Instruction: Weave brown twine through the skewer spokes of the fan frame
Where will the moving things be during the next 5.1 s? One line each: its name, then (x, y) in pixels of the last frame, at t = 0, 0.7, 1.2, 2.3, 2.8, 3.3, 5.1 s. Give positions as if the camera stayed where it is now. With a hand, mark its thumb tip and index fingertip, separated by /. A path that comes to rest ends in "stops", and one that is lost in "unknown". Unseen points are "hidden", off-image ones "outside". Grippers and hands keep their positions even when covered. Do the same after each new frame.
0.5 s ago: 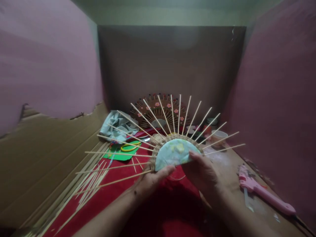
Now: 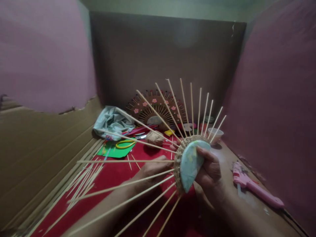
skewer fan frame with blue half-round base: (187, 157) (190, 160) (189, 157) (185, 159) (182, 161) (182, 164) (192, 155)
brown twine strand: (168, 158) (164, 156) (149, 150) (170, 155) hidden hidden (149, 151)
left hand: (174, 173)/(182, 170) (155, 156)/(157, 158) (130, 138)/(132, 143) (166, 156)/(171, 157) unknown
right hand: (197, 149)/(195, 146) (196, 152)/(196, 148) (195, 151)/(194, 146) (192, 153)/(193, 149) (191, 153)/(190, 149) (192, 162)/(189, 156) (200, 149)/(198, 143)

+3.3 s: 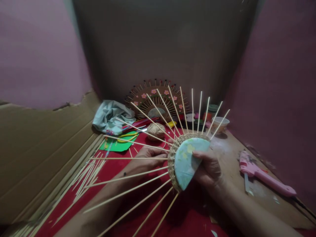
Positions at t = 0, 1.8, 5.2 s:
skewer fan frame with blue half-round base: (183, 155) (195, 146) (200, 139)
brown twine strand: hidden (147, 143) (173, 147)
right hand: (194, 153)/(190, 147) (202, 139)/(201, 133) (211, 131)/(208, 128)

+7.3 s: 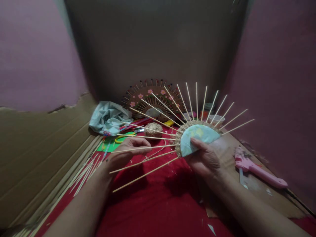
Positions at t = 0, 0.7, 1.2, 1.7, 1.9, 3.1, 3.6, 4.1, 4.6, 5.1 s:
skewer fan frame with blue half-round base: (194, 135) (202, 131) (202, 131) (190, 129) (184, 129) (182, 138) (186, 136) (187, 136) (189, 133) (198, 127)
brown twine strand: (158, 149) (146, 145) (147, 150) (157, 150) (154, 148) (160, 154) (164, 160) (163, 158) (151, 156) (140, 148)
left hand: (152, 150)/(150, 152) (126, 148)/(128, 147) (129, 148)/(131, 149) (158, 160)/(158, 166) (149, 149)/(157, 143) (162, 156)/(165, 151) (168, 159)/(171, 148) (167, 154)/(168, 154) (147, 151)/(144, 155) (121, 150)/(123, 149)
right hand: (191, 140)/(193, 131) (195, 136)/(198, 128) (197, 135)/(198, 126) (186, 132)/(184, 126) (178, 133)/(177, 127) (179, 142)/(176, 139) (181, 139)/(182, 135) (184, 139)/(183, 130) (186, 135)/(184, 128) (190, 130)/(191, 123)

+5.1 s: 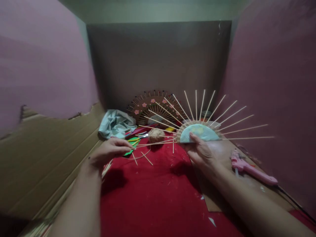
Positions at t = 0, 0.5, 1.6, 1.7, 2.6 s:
skewer fan frame with blue half-round base: (197, 130) hidden (186, 131) stops
brown twine strand: (146, 149) (153, 166) (135, 161) (135, 162) (155, 143)
left hand: (130, 150)/(131, 150) (165, 145)/(166, 139) (171, 143)/(170, 139) (171, 144)/(171, 141) (153, 139)/(152, 141)

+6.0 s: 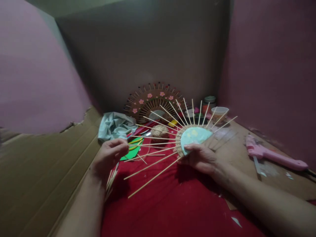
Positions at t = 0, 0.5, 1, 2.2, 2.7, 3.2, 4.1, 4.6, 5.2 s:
skewer fan frame with blue half-round base: (189, 136) (185, 142) (185, 142) (186, 140) (178, 155) (181, 151) (182, 147) stops
brown twine strand: (147, 149) (156, 147) (160, 144) (149, 145) (154, 147) (160, 149) (163, 149) (161, 147) (149, 140)
left hand: (129, 145)/(127, 149) (149, 142)/(148, 143) (155, 138)/(154, 136) (128, 138)/(127, 140) unknown
right hand: (185, 148)/(185, 144) (185, 158)/(180, 154) (186, 159)/(176, 153) (186, 153)/(176, 147) (191, 175)/(171, 168) (189, 174)/(170, 162) (187, 167)/(171, 155) (185, 165)/(172, 149) (187, 162)/(174, 149)

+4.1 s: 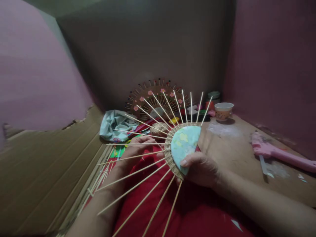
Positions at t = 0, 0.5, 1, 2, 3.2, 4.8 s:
skewer fan frame with blue half-round base: (178, 144) (180, 144) (180, 142) (180, 144) (178, 147) (172, 141)
brown twine strand: (160, 146) (158, 144) (147, 137) hidden (162, 142) hidden
left hand: (156, 141)/(156, 144) (152, 139)/(152, 141) (124, 131)/(123, 137) unknown
right hand: (183, 166)/(166, 153) (180, 163)/(169, 147) (184, 160)/(171, 147) (187, 163)/(170, 148) (185, 168)/(167, 153) (173, 153)/(170, 153)

